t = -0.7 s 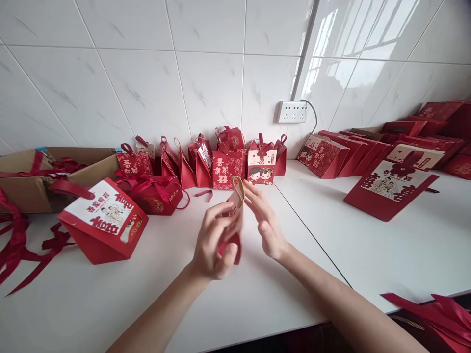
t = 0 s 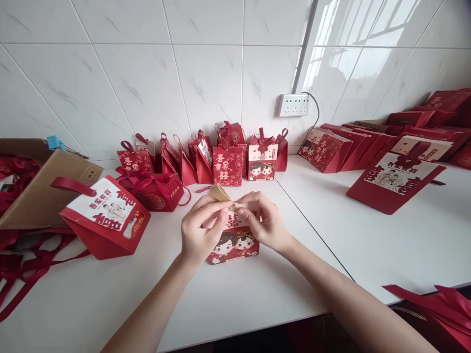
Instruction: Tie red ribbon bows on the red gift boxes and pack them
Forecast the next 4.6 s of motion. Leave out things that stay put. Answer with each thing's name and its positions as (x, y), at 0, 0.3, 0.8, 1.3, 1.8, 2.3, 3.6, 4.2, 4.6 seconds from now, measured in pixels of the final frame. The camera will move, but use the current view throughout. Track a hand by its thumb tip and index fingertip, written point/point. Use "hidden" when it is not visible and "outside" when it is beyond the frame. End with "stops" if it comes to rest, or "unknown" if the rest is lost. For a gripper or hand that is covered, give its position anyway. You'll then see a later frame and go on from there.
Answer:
red cartoon-couple gift box with gold loop: (233, 237) (231, 238) (232, 241) (237, 243) (238, 241) (239, 241) (255, 203) (237, 190) (234, 193)
left hand: (225, 208)/(234, 205) (221, 208)/(233, 201) (223, 203)/(220, 201) (229, 212)/(235, 201) (230, 211)/(235, 200) (226, 214)/(237, 201) (234, 218)/(223, 189) (217, 197)/(209, 185) (213, 190)/(213, 193)
right hand: (241, 209)/(238, 208) (239, 213)/(233, 211) (238, 216)/(230, 215) (242, 211)/(243, 212) (242, 211)/(249, 206) (241, 213)/(244, 212) (277, 183)/(271, 175) (262, 180)/(254, 177) (256, 187)/(250, 188)

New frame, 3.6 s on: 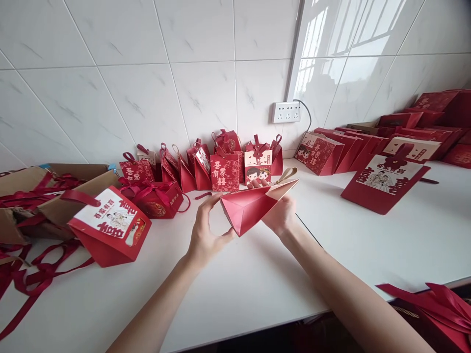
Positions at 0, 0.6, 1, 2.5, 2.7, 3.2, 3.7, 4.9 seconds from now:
red cartoon-couple gift box with gold loop: (250, 207) (233, 195) (230, 198) (237, 203) (234, 200) (238, 206) (241, 207) (229, 198)
left hand: (231, 223)/(218, 195) (214, 202)/(207, 192) (210, 196)/(210, 199) (227, 207)/(216, 209) (222, 204)/(216, 196) (240, 235)/(237, 211) (237, 235)/(233, 212) (199, 200)/(201, 194)
right hand: (271, 187)/(265, 180) (256, 185)/(249, 183) (251, 191)/(246, 193) (263, 185)/(244, 197) (253, 188)/(249, 191) (259, 193)/(251, 188) (260, 194)/(254, 194) (252, 192)/(241, 196)

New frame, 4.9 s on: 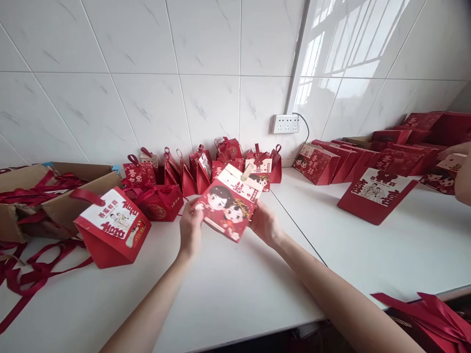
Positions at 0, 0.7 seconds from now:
red cartoon-couple gift box with gold loop: (230, 203) (247, 207)
left hand: (203, 203)/(204, 198) (225, 217)/(224, 201)

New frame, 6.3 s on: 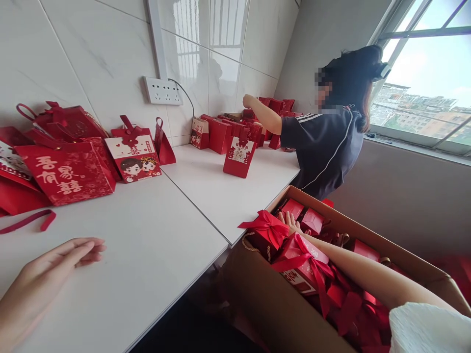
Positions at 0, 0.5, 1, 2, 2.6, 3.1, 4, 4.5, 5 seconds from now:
red window gift box with white label and red loop: (239, 157) (239, 157) (235, 161) (100, 258) (100, 254) (83, 275) (83, 277) (83, 281) (83, 281)

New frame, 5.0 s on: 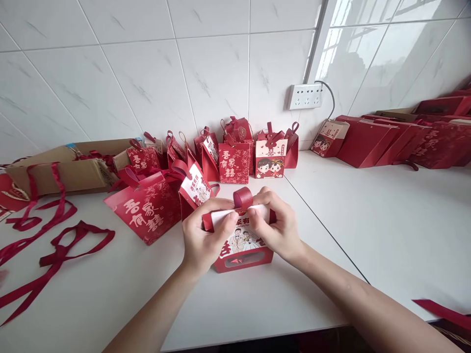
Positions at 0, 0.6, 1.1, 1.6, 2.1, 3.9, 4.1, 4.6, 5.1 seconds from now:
red window gift box with white label and red loop: (241, 239) (242, 240) (242, 240) (243, 241) (259, 202) (249, 196) (256, 195) (257, 215) (253, 224)
left hand: (235, 211)/(234, 209) (236, 212)/(234, 210) (235, 211)/(233, 213) (235, 211)/(234, 210) (236, 209)/(222, 186) (215, 196)/(225, 191) (211, 209)/(228, 190) (241, 232)/(238, 189) (239, 233)/(241, 203)
right hand: (249, 209)/(250, 215) (249, 210)/(249, 212) (250, 209)/(253, 216) (248, 209)/(250, 215) (283, 175)/(284, 181) (276, 175)/(264, 179) (285, 170)/(275, 178) (279, 174)/(279, 197) (285, 187)/(279, 212)

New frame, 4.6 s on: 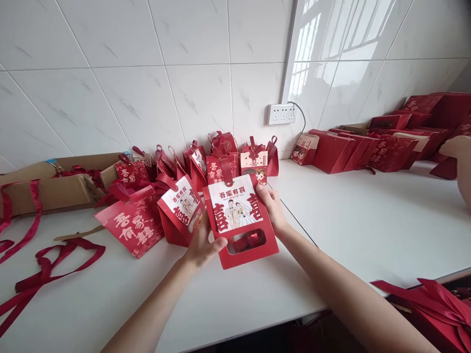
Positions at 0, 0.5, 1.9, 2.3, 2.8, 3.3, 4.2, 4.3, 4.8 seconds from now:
red window gift box with white label and red loop: (240, 221) (237, 228) (235, 217) (245, 204) (237, 193) (227, 197) (243, 207) (244, 207) (241, 201)
left hand: (226, 236)/(223, 199) (225, 238)/(226, 211) (223, 227)/(217, 199) (238, 236)/(214, 197) (223, 222)/(201, 191) (204, 200)/(211, 200) (226, 217)/(225, 201) (228, 219)/(226, 201) (217, 213)/(219, 199)
right hand: (255, 184)/(259, 204) (259, 195)/(259, 216) (259, 187)/(253, 193) (278, 185)/(273, 183) (266, 182)/(261, 184) (256, 180)/(248, 183) (242, 191)/(235, 201) (240, 193)/(230, 201) (256, 181)/(251, 190)

